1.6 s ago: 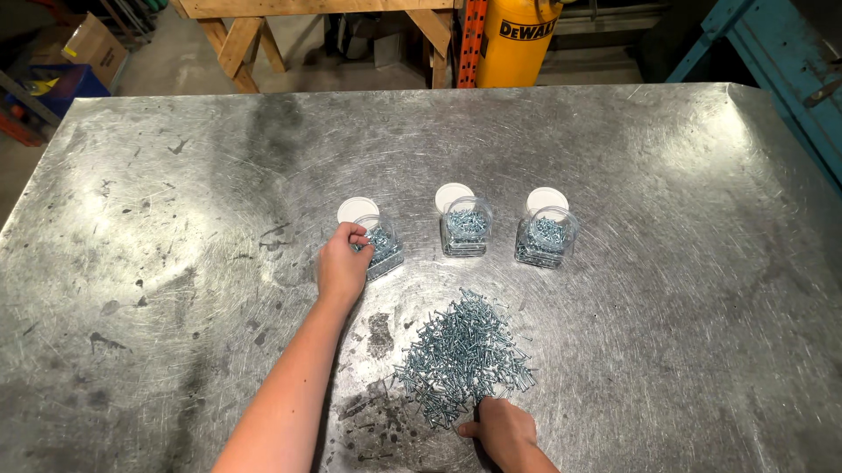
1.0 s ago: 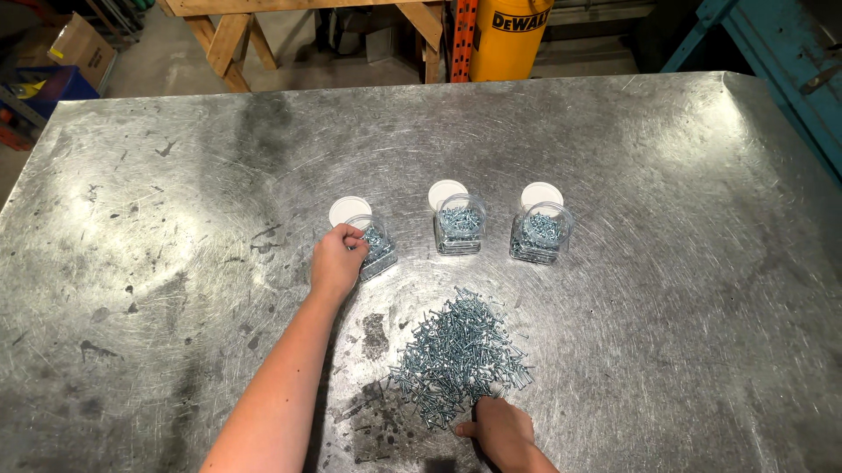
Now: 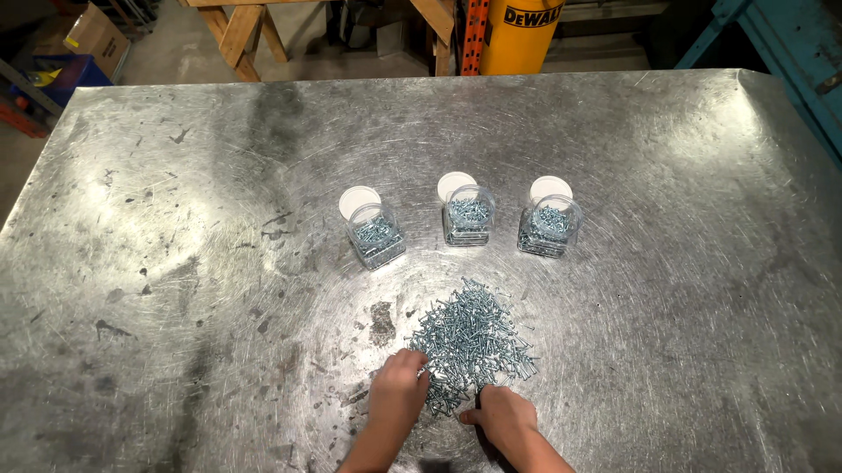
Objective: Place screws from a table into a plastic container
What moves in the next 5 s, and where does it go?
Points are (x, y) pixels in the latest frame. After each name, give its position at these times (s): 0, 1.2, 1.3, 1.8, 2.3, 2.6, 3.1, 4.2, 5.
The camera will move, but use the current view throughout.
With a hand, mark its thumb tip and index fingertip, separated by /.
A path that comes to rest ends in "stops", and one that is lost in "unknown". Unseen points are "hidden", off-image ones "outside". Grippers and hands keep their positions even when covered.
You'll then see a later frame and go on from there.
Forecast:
small bunch of silver screws: hidden hidden hidden (448, 368) (451, 371) (446, 381) (444, 372) (469, 217) hidden
small silver screw: hidden hidden hidden (464, 372) (461, 373) (459, 378) (464, 377) (468, 378) (462, 407)
left hand: (426, 373)/(427, 362) (430, 362)/(420, 360) (434, 361)/(420, 360) (453, 370)/(453, 369) (452, 371)/(454, 368) (439, 360)/(445, 356) (428, 350)/(437, 348) (466, 207)/(471, 210) (439, 347)/(448, 337)
right hand: (461, 418)/(490, 413) (476, 398)/(480, 403) (477, 398)/(481, 401) (466, 380)/(461, 376) (465, 377)/(463, 381) (461, 383)/(462, 383) (466, 381)/(462, 377) (471, 384)/(466, 380) (465, 410)/(459, 413)

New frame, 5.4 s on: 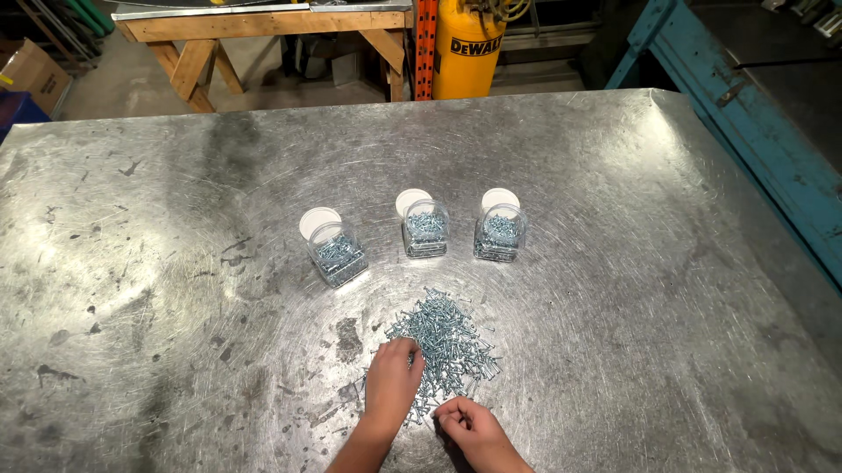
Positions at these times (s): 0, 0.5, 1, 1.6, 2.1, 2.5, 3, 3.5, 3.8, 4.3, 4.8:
small silver screw: (438, 414) (432, 414) (435, 413) (435, 417) (436, 406) (441, 385) (507, 288) (518, 232) hidden hidden hidden
small bunch of silver screws: hidden hidden hidden hidden (411, 366) (432, 381) (417, 393) (410, 391) (414, 379) (436, 388) (439, 396)
left hand: (419, 355)/(419, 354) (411, 368)/(417, 350) (401, 368)/(415, 355) (391, 375)/(411, 360) (417, 362)/(413, 351) (435, 377)/(430, 369) (429, 395)/(424, 387) (423, 393)/(416, 386) (426, 381)/(420, 373) (441, 395)/(432, 380) (431, 378)/(435, 375)
right hand: (443, 420)/(436, 420) (435, 418)/(431, 421) (437, 416)/(431, 421) (437, 417)/(432, 423) (441, 410)/(433, 410) (443, 391)/(442, 390) (507, 287)/(504, 287) (519, 235)/(523, 228) (492, 310)/(482, 307) (445, 387)/(442, 383) (446, 401)/(447, 390)

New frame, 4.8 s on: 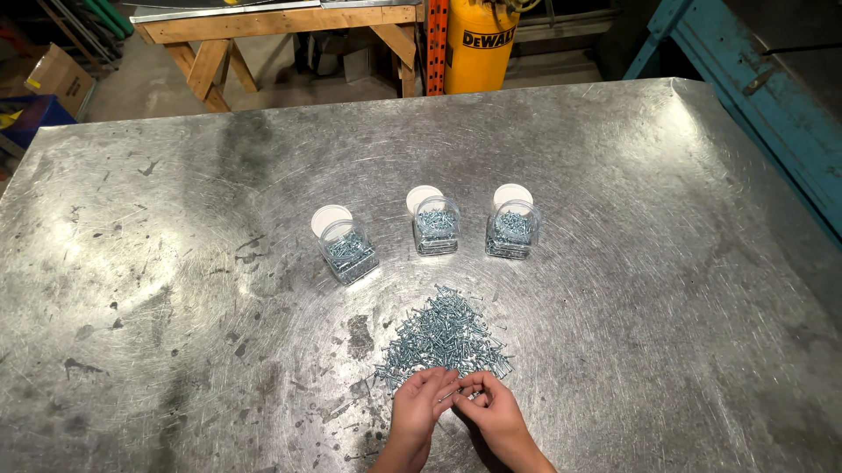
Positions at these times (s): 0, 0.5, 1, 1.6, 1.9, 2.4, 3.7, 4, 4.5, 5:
small bunch of silver screws: (450, 393) (454, 380) (462, 384) (460, 382) (459, 381) (466, 376) (463, 369) (465, 368) (462, 363) (471, 362)
left hand: (442, 375)/(446, 372) (453, 387)/(449, 369) (443, 381)/(445, 380) (437, 394)/(440, 387) (456, 379)/(460, 381) (463, 380)/(465, 378) (459, 374)/(462, 369) (460, 375)/(463, 381) (452, 361)/(463, 364) (446, 365)/(458, 360)
right hand: (457, 398)/(458, 387) (457, 389)/(457, 379) (465, 389)/(465, 378) (466, 375)/(466, 373) (462, 388)/(457, 384) (471, 378)/(466, 382) (470, 375)/(466, 379) (471, 365)/(469, 381) (469, 365)/(464, 375) (473, 365)/(469, 368)

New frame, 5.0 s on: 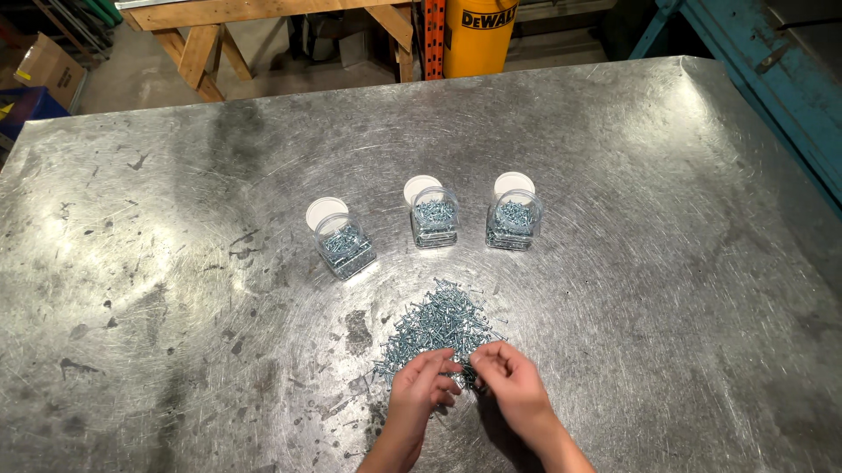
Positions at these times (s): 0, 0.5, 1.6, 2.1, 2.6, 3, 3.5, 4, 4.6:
small bunch of silver screws: (471, 357) (533, 216) hidden hidden hidden hidden hidden hidden hidden
small bunch of silver screws: hidden hidden hidden (445, 386) (461, 381) (454, 379) (383, 326) (334, 246) hidden
left hand: (445, 361)/(457, 355) (444, 389)/(453, 388) (429, 392)/(429, 389) (448, 393)/(447, 380) (455, 386)/(458, 377) (452, 385)/(453, 373) (383, 323)/(388, 326) (330, 242)/(329, 242) (379, 345)/(385, 335)
right hand: (473, 361)/(469, 363) (538, 214)/(537, 217) (470, 369)/(477, 365) (468, 370)/(469, 371) (469, 384)/(465, 386) (467, 386)/(464, 387) (465, 387)/(459, 386) (464, 388)/(458, 394) (465, 364)/(465, 354)

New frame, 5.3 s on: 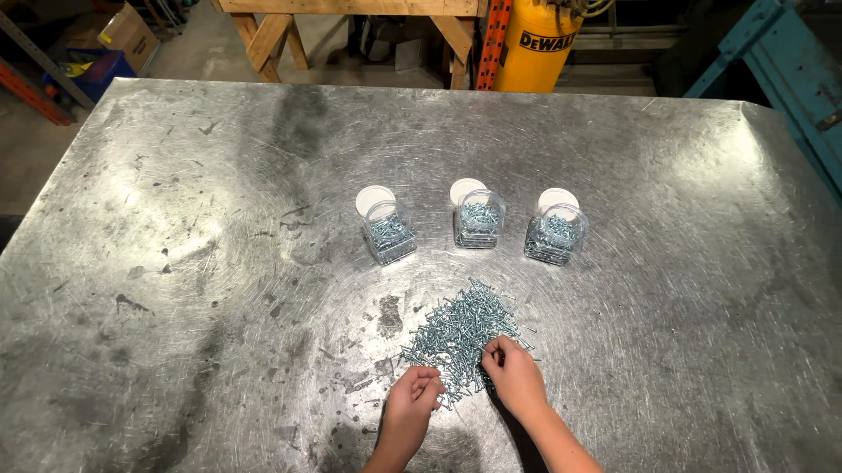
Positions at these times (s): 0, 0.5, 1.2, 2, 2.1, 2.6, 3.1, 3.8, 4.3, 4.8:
small bunch of silver screws: (484, 351) (475, 391) (469, 395) (454, 374) (439, 352) (388, 222) hidden hidden hidden hidden
left hand: (436, 382)/(442, 378) (467, 390)/(469, 385) (463, 392)/(465, 389) (455, 378)/(457, 374) (439, 352)/(440, 351) (386, 222)/(386, 230) (397, 287)/(400, 298) (423, 393)/(430, 391) (450, 382)/(449, 384) (458, 375)/(454, 367)
right hand: (487, 356)/(486, 359) (481, 398)/(479, 397) (475, 400)/(470, 401) (482, 385)/(475, 380) (483, 384)/(478, 379) (474, 395)/(474, 388) (470, 397)/(476, 394) (472, 397)/(473, 400) (477, 399)/(478, 400) (482, 393)/(487, 382)

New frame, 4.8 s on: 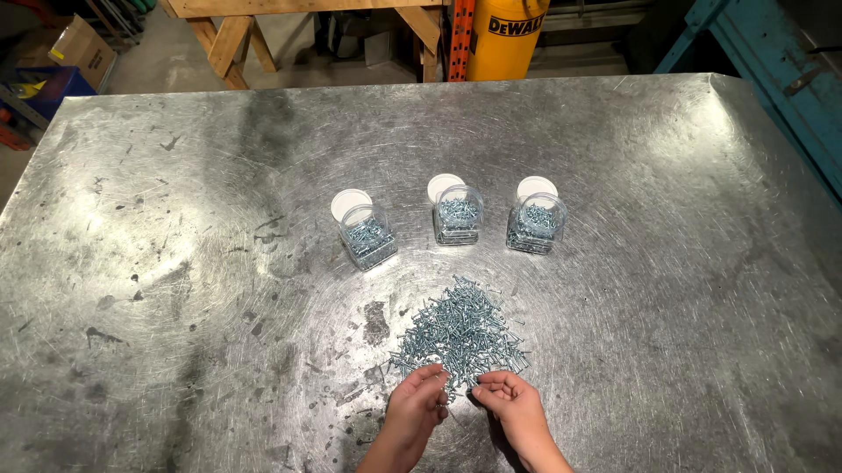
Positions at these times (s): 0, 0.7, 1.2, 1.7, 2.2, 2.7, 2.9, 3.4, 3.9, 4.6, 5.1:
small bunch of silver screws: (445, 374) (459, 380) (466, 381) (467, 381) (468, 380) (466, 377) (450, 327) (451, 206) hidden hidden hidden
left hand: (447, 378)/(443, 369) (462, 385)/(463, 377) (462, 389)/(464, 381) (462, 386)/(464, 379) (461, 382)/(463, 378) (460, 378)/(462, 375) (452, 328)/(452, 328) (455, 206)/(447, 201) (420, 331)/(422, 334) (427, 385)/(426, 386) (438, 402)/(437, 392)
right hand: (474, 392)/(478, 380) (475, 390)/(479, 378) (472, 390)/(469, 381) (475, 386)/(468, 387) (474, 381)/(469, 388) (483, 378)/(465, 380) (480, 377)/(468, 374) (472, 393)/(462, 391) (453, 409)/(463, 403) (449, 402)/(458, 402) (450, 404)/(456, 401)

